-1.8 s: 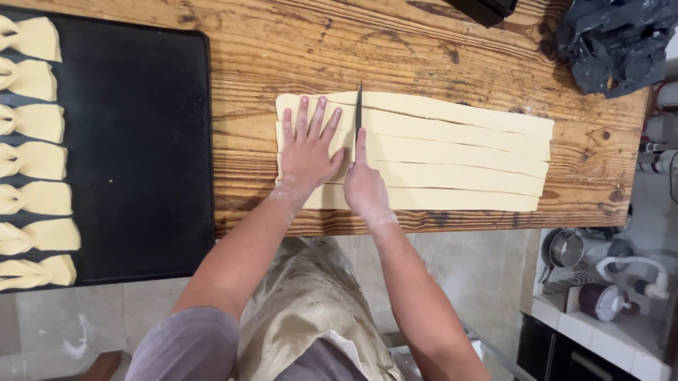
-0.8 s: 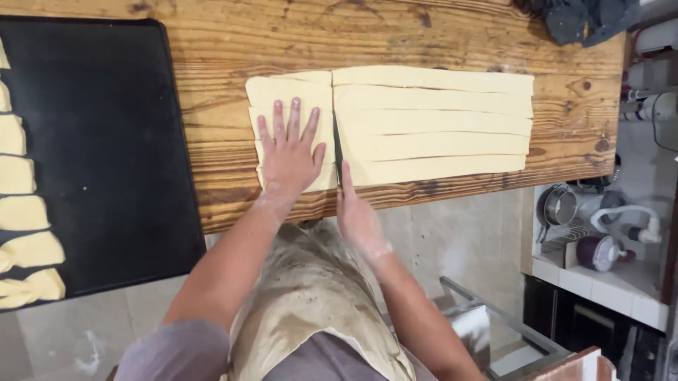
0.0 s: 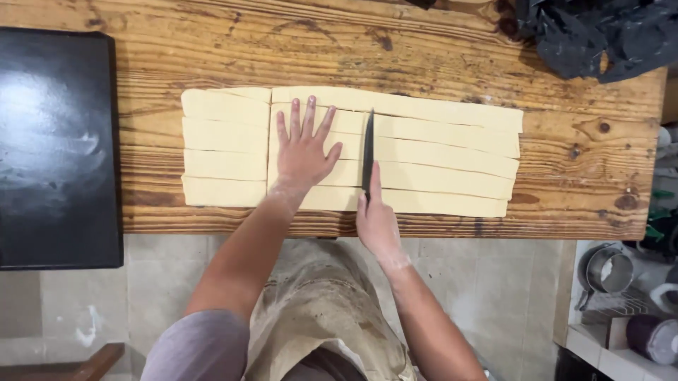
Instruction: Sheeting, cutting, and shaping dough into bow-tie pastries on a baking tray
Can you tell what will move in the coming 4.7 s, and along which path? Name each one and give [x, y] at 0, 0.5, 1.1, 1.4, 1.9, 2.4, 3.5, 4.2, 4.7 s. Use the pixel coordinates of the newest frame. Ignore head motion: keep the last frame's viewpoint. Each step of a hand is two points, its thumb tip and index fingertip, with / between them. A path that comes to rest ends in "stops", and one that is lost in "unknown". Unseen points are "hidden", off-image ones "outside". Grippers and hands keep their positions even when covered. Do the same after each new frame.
black-handled kitchen knife: [368, 159] [348, 122] [350, 157] [349, 189] [424, 183] [425, 150] [420, 188] [475, 185] [487, 136]
left hand: [342, 145]/[333, 109] [336, 143]/[329, 108] [331, 163]/[328, 130] [331, 165]/[330, 132] [381, 160]/[376, 124] [417, 139]/[409, 103] [412, 171]/[409, 138] [453, 168]/[449, 133] [495, 155]/[494, 122]
right hand: [360, 198]/[372, 162] [333, 157]/[343, 122] [329, 201]/[338, 165] [326, 234]/[338, 200] [422, 224]/[436, 188] [439, 186]/[448, 151] [416, 232]/[422, 195] [487, 227]/[500, 194] [516, 172]/[523, 140]

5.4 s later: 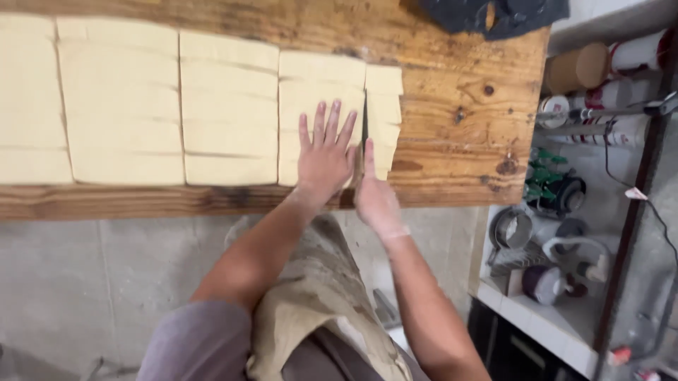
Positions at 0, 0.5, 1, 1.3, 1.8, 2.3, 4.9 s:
black-handled kitchen knife: [364, 135] [365, 157] [439, 98] stops
ragged dough offcut strip: [385, 122] [385, 122] [385, 122] [383, 112] [388, 121] [395, 128] outside
left hand: [356, 143]/[356, 109] [352, 148]/[352, 115] [362, 187]/[365, 148] [392, 174]/[388, 148] [404, 170]/[396, 154] [406, 158]/[372, 127] unknown
right hand: [362, 180]/[367, 141] [362, 198]/[368, 163] [436, 131]/[455, 99] [376, 90]/[385, 45] [402, 107]/[399, 85] [404, 123]/[396, 100] outside

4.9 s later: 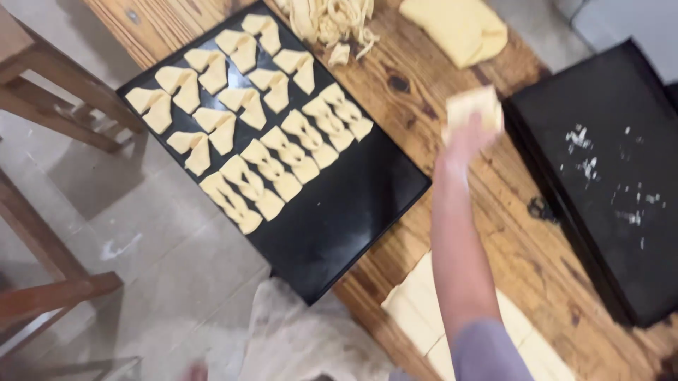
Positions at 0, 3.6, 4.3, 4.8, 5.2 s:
thin triangular dough scrap: hidden hidden [472, 272] [468, 271] [611, 261]
right hand: [476, 104]/[493, 115] outside outside [476, 280]/[480, 276] [618, 280]/[626, 276]

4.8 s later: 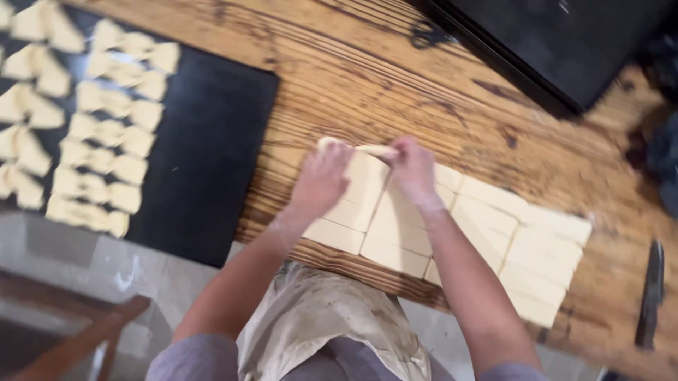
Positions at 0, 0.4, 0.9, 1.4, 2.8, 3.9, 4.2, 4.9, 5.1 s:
black-handled kitchen knife: [651, 294] [651, 294] [651, 294] [651, 294] hidden [347, 263] [331, 232] [348, 205] [360, 203]
thin triangular dough scrap: [371, 150] [467, 63] hidden hidden hidden hidden hidden hidden hidden
left hand: [345, 178]/[354, 147] [260, 252]/[265, 243] [208, 228]/[221, 217] [218, 227]/[231, 218] [316, 241]/[296, 223] [317, 239]/[301, 220] [328, 228]/[315, 203] [338, 201]/[325, 177] [339, 198]/[325, 174]
right hand: [388, 154]/[389, 147] [479, 84]/[485, 75] [348, 168]/[352, 137] [366, 177]/[377, 158] unknown

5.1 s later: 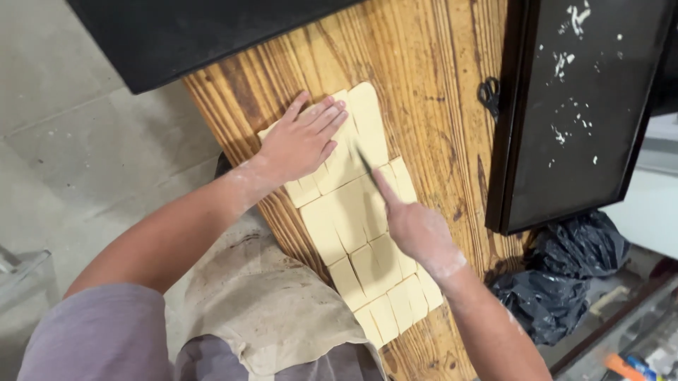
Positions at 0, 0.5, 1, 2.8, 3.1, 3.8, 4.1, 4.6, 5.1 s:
black-handled kitchen knife: [369, 169] [391, 175] [434, 164] [425, 162] stops
bow-tie pastry dough piece: [300, 188] [300, 188] [300, 188] [183, 133] [196, 90] outside outside stops
left hand: [336, 145]/[348, 113] [360, 136]/[376, 108] [294, 161]/[282, 132] unknown
right hand: [387, 212]/[373, 177] [402, 204]/[393, 168] [415, 197]/[443, 177] [181, 182]/[200, 114] [199, 86]/[222, 56] outside outside [370, 118]/[395, 113] [375, 136]/[400, 127]

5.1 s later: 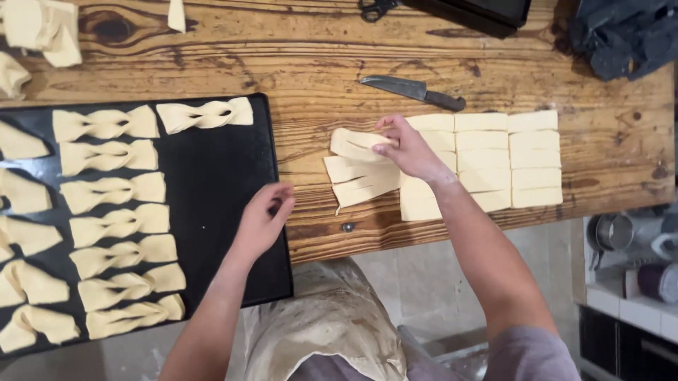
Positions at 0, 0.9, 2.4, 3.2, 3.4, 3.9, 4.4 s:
bow-tie pastry dough piece: [362, 145] [337, 221] [194, 264] [206, 147] stops
bow-tie pastry dough piece: [358, 169] [358, 169] [358, 169] [358, 169] [358, 169] [361, 184] [357, 212]
left hand: [291, 200]/[292, 185] [325, 237]/[322, 193] [167, 267]/[168, 254] [173, 151]/[175, 144] [169, 151]/[161, 138] [296, 211]/[295, 198] [346, 223]/[340, 203]
right hand: [375, 149]/[376, 125] [362, 225]/[366, 203] [219, 266]/[214, 235] [238, 147]/[235, 133] [237, 143]/[238, 132] [374, 177]/[390, 166] [372, 208]/[375, 189]

